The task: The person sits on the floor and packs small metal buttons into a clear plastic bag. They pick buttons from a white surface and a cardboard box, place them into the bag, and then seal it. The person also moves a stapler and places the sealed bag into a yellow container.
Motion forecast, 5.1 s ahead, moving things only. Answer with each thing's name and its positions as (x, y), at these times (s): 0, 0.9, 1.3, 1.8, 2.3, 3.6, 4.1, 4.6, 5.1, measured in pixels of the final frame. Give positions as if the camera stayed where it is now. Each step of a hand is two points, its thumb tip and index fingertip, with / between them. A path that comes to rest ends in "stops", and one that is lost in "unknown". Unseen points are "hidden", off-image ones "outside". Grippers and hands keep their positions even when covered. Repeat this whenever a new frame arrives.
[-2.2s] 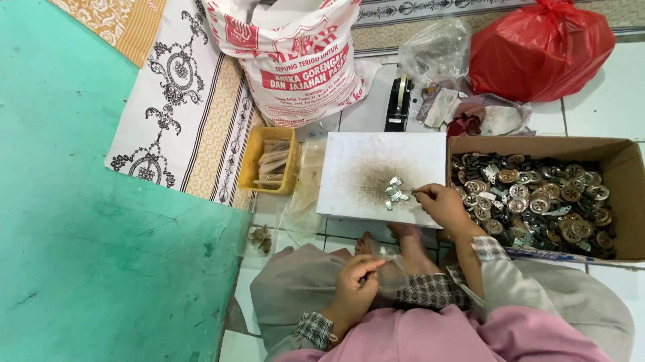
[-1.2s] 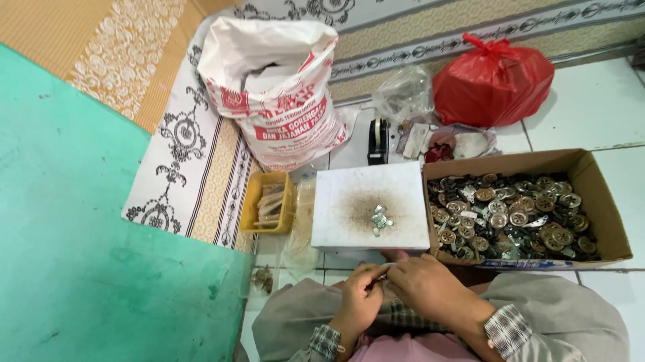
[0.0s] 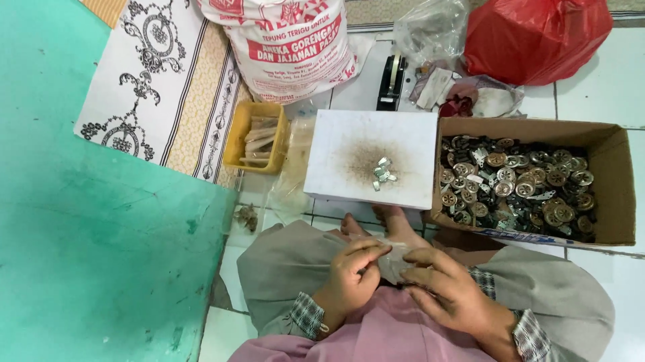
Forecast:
clear plastic bag: (393, 263) (329, 237) (327, 235) (339, 244) (349, 248) (350, 248) (364, 239) (363, 255) (363, 250)
small silver metal piece: hidden hidden hidden hidden (397, 171) (408, 165) (410, 182) (407, 178) (400, 181)
left hand: (372, 265)/(388, 247) (312, 244)/(320, 226) (311, 243)/(317, 224) (322, 247)/(331, 231) (333, 254)/(343, 236) (334, 252)/(346, 236) (348, 235)/(359, 221) (355, 260)/(364, 247) (352, 257)/(364, 245)
right hand: (411, 292)/(404, 276) (388, 183)/(387, 170) (395, 183)/(396, 169) (397, 182)/(396, 175) (405, 176)/(406, 172) (410, 167)/(411, 163) (412, 178)/(413, 171) (408, 183)/(409, 174) (402, 187)/(402, 178)

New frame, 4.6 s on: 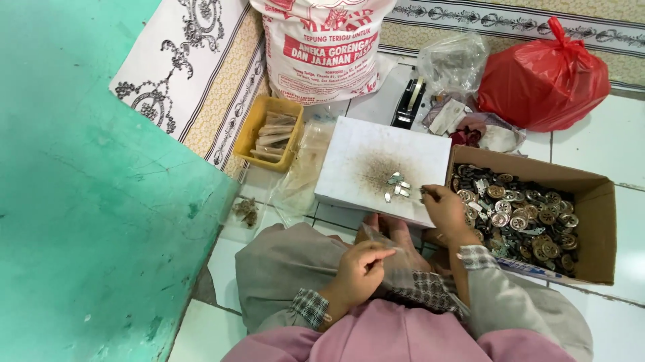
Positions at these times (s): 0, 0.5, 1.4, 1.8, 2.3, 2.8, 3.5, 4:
clear plastic bag: (391, 259) (389, 254) (393, 247) (395, 239) (395, 241) (391, 248) (392, 241) (398, 242)
left hand: (381, 264)/(394, 251) (377, 260)/(392, 249) (377, 257)/(391, 244) (384, 253)/(400, 239) (387, 257)/(398, 244) (369, 264)/(384, 250) (375, 252)/(389, 239) (379, 253)/(393, 240)
right hand: (424, 197)/(425, 189) (417, 201)/(418, 192) (418, 199)/(420, 197) (400, 268)/(396, 255) (407, 258)/(410, 243) (415, 189)/(418, 178) (417, 191)/(417, 189) (406, 195)/(416, 187)

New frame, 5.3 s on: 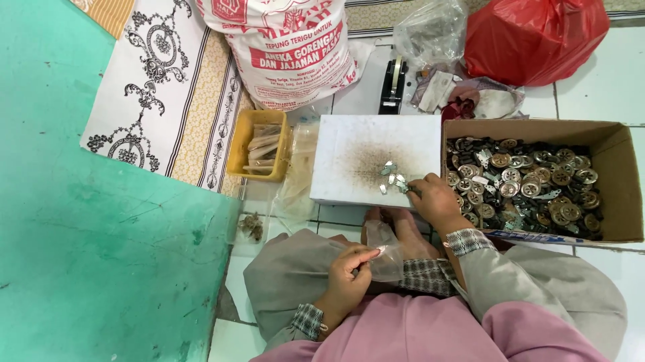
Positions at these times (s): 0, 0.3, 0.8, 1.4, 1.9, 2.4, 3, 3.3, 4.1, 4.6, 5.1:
clear plastic bag: (384, 252) (383, 252) (389, 247) (383, 249) (381, 243) (384, 242) (384, 241) (380, 237) (378, 240) (385, 258) (387, 252)
small silver metal piece: (403, 187) (408, 191) (394, 229) hidden hidden hidden hidden hidden hidden hidden hidden
left hand: (367, 267)/(379, 252) (367, 264)/(379, 250) (377, 246)/(389, 231) (365, 261)/(378, 245) (363, 259)/(375, 244) (363, 257)/(376, 242) (365, 254)/(377, 239) (363, 251)/(373, 234) (366, 261)/(377, 247) (376, 269)/(391, 252) (369, 269)/(381, 252)
right hand: (412, 194)/(412, 185) (413, 196)/(417, 192) (396, 243)/(392, 237) (399, 274)/(401, 267) (404, 257)/(398, 247) (406, 189)/(409, 173) (400, 188)/(405, 185) (400, 215)/(399, 208) (384, 277)/(379, 257) (394, 287)/(394, 274) (410, 283)/(408, 276)

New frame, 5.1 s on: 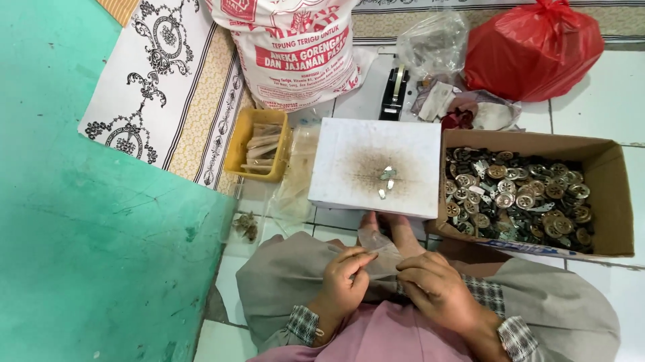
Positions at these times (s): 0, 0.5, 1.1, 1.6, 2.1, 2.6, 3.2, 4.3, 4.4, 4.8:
clear plastic bag: (381, 254) (373, 244) (372, 231) (380, 241) (378, 242) (369, 246) (365, 241) (389, 249) (388, 250) (377, 249)
left hand: (362, 271)/(375, 254) (353, 264)/(365, 246) (352, 246)/(364, 230) (366, 253)/(378, 241) (376, 257)/(385, 245) (354, 266)/(364, 251) (347, 256)/(357, 242) (378, 264)/(386, 250) (374, 265)/(382, 252) (360, 269)/(372, 255)
right hand: (402, 286)/(401, 279) (407, 182)/(400, 171) (403, 175)/(400, 170) (429, 233)/(427, 227) (395, 266)/(387, 251) (396, 193)/(386, 175) (393, 193)/(392, 186) (396, 260)/(392, 253) (398, 246)/(394, 240) (393, 203)/(392, 191)

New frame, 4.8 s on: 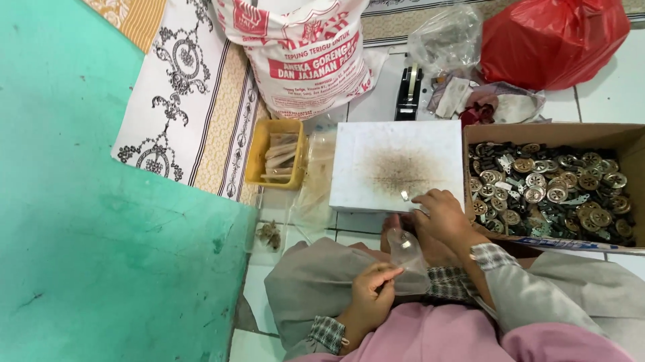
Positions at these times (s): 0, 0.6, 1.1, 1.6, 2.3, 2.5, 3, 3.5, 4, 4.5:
clear plastic bag: (407, 263) (398, 265) (403, 259) (413, 265) (408, 264) (405, 268) (464, 245) (431, 227) (420, 209) (429, 214)
small silver metal piece: (405, 196) (406, 221) (407, 254) hidden hidden hidden hidden hidden hidden hidden
left hand: (392, 284)/(403, 270) (381, 284)/(391, 269) (387, 272)/(398, 254) (406, 280)/(417, 264) (389, 259)/(392, 241) (374, 270)/(357, 233) (446, 308)/(455, 273) (452, 265)/(440, 250) (434, 258)/(430, 241) (437, 275)/(429, 240)
right hand: (418, 213)/(415, 201) (421, 237)/(402, 213) (414, 274)/(405, 259) (429, 286)/(422, 266) (433, 264)/(430, 264) (437, 266)/(434, 266) (494, 235)/(507, 232) (506, 229)/(526, 196) (461, 249)/(456, 242) (468, 249)/(468, 244)

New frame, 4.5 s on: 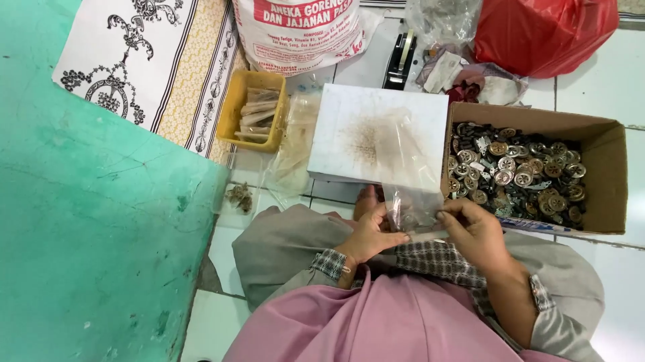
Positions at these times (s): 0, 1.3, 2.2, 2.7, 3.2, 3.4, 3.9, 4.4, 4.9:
clear plastic bag: (408, 179) (444, 249) (421, 146) (406, 162) (404, 165) (403, 162) (407, 158) (403, 162) (416, 166)
left hand: (409, 239)/(405, 205) (407, 243)/(417, 236) (402, 163)/(403, 161) (387, 196)/(387, 195) (391, 212)/(393, 210) (389, 207)/(389, 206) (411, 168)/(423, 162) (403, 168)/(417, 158) (383, 194)/(401, 184)
right hand: (442, 216)/(442, 212) (481, 259)/(475, 240) (450, 181)/(444, 178) (429, 213)/(425, 210) (430, 204)/(424, 200) (415, 213)/(422, 199) (416, 210)/(423, 211) (418, 218)/(419, 214) (427, 214)/(431, 197)

